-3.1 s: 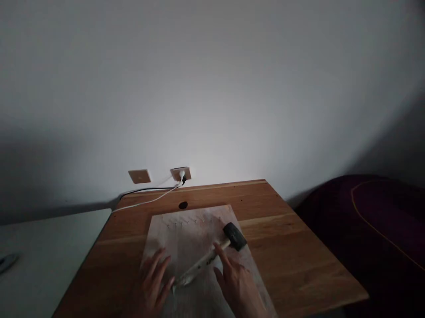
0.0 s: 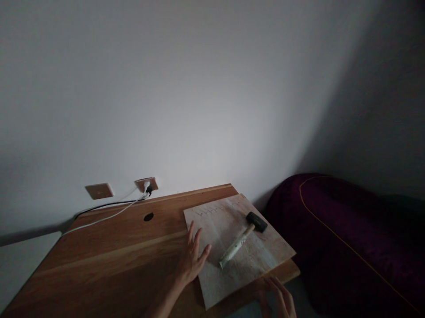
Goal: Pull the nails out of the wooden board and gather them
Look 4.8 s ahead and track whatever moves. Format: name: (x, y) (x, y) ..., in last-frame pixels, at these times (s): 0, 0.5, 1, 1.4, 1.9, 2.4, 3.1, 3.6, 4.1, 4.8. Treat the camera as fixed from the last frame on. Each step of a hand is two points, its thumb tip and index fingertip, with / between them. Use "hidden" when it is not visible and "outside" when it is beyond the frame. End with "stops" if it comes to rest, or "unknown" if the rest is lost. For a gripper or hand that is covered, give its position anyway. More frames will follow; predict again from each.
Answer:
pale wooden board: (232, 240) (232, 238) (232, 237) (233, 239) (235, 238) (233, 242) (226, 250) stops
black mallet with white handle: (243, 238) (244, 237) (244, 236) (246, 239) (247, 239) (246, 241) (243, 251) stops
left hand: (204, 246)/(201, 229) (182, 245)/(183, 237) (187, 218)/(187, 215) (194, 213)/(190, 207) (193, 213)/(190, 208) (188, 211)/(187, 209) (185, 210)/(186, 210) stops

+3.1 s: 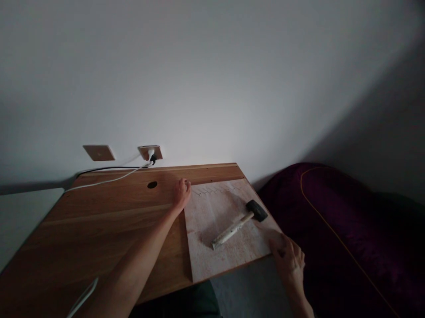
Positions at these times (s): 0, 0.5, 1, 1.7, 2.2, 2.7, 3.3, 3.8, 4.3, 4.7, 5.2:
pale wooden board: (226, 222) (226, 223) (227, 224) (225, 224) (224, 225) (215, 227) (197, 230) (184, 232) (179, 231) (177, 233) (171, 230)
black mallet with white handle: (240, 223) (241, 224) (241, 225) (240, 226) (238, 227) (228, 229) (208, 232) (194, 234) (189, 233) (188, 236) (183, 232)
bunch of small metal nails: (209, 191) (209, 191) (210, 192) (209, 192) (209, 193) (201, 195) (186, 196) (176, 196) (174, 196) (174, 197) (172, 194)
left hand: (189, 183)/(189, 182) (187, 186)/(190, 185) (189, 185)/(191, 183) (188, 185)/(190, 185) (186, 185)/(188, 186) (176, 188)/(178, 188) (156, 191)/(159, 191) (146, 192)/(148, 192) (143, 190)/(145, 190) (142, 189)/(143, 190) (138, 188)/(140, 188)
right hand: (273, 240)/(280, 234) (274, 246)/(280, 236) (274, 247)/(281, 236) (275, 249)/(283, 237) (274, 250)/(282, 238) (264, 253)/(272, 241) (244, 255)/(251, 244) (229, 258)/(237, 249) (222, 261)/(231, 250) (218, 266)/(230, 249) (212, 265)/(224, 247)

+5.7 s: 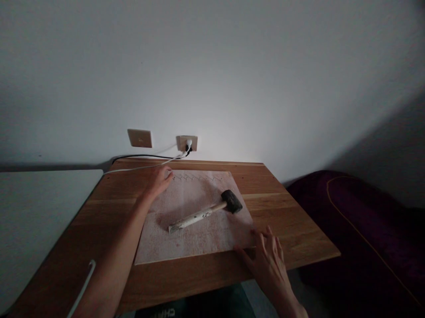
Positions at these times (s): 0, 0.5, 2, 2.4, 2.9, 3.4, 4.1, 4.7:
left hand: (172, 173)/(172, 172) (179, 178)/(180, 176) (180, 179)/(180, 179) (183, 180)/(185, 177) (182, 180)/(186, 177) (177, 178)/(184, 176) (171, 178)/(179, 176) (171, 179)/(178, 178)
right hand: (239, 249)/(249, 232) (227, 170)/(228, 173) (244, 162)/(244, 150) (226, 170)/(221, 159) (220, 178)/(218, 178) (223, 177)/(221, 180) (220, 177)/(214, 176) (220, 178)/(214, 175)

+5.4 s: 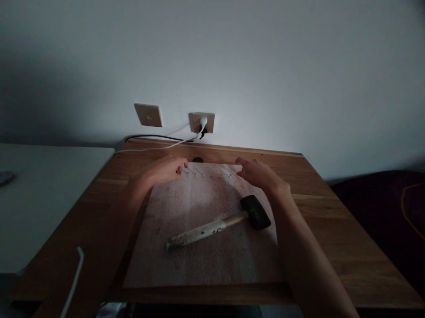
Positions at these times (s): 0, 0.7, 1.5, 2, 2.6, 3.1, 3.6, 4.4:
left hand: (177, 173)/(188, 171) (177, 173)/(184, 173) (181, 171)/(185, 168) (181, 171)/(182, 173) (191, 175)/(191, 173) (189, 173)/(188, 174) (193, 173)/(190, 176) (195, 173)/(197, 173)

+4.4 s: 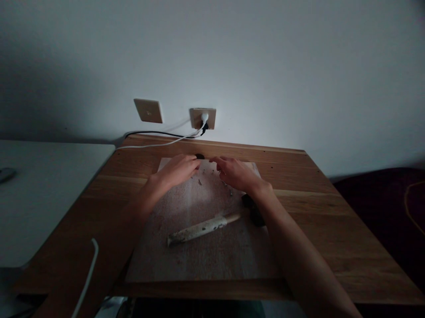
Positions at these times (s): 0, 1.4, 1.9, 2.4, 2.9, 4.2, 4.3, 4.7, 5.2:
left hand: (196, 170)/(198, 170) (206, 168)/(202, 168) (207, 168)/(202, 169) (206, 167)/(202, 168) (203, 176)/(201, 175) (187, 181)/(193, 179) (187, 181)/(193, 179) (198, 184)/(204, 179) (200, 185)/(208, 185)
right hand: (224, 171)/(209, 163) (217, 170)/(214, 172) (214, 170)/(215, 172) (216, 170)/(212, 171) (216, 172)/(212, 172) (229, 175)/(226, 175) (229, 178)/(226, 176) (224, 181)/(217, 176) (224, 188)/(215, 177)

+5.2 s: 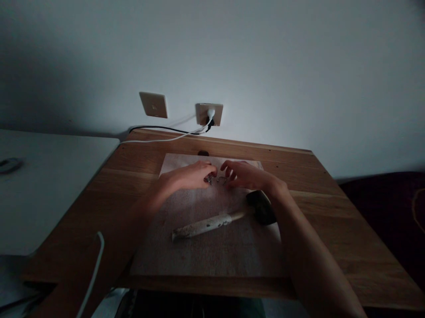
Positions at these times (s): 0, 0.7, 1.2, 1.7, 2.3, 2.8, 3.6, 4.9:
left hand: (205, 182)/(213, 181) (207, 185)/(214, 183) (209, 189)/(212, 183) (208, 188)/(211, 185) (195, 177)/(196, 176) (167, 169)/(169, 167) stops
right hand: (229, 185)/(220, 174) (227, 185)/(221, 182) (216, 188)/(215, 184) (219, 185)/(212, 184) (251, 176)/(247, 168) (303, 222)/(299, 218) (299, 221)/(294, 216) (288, 223)/(282, 215)

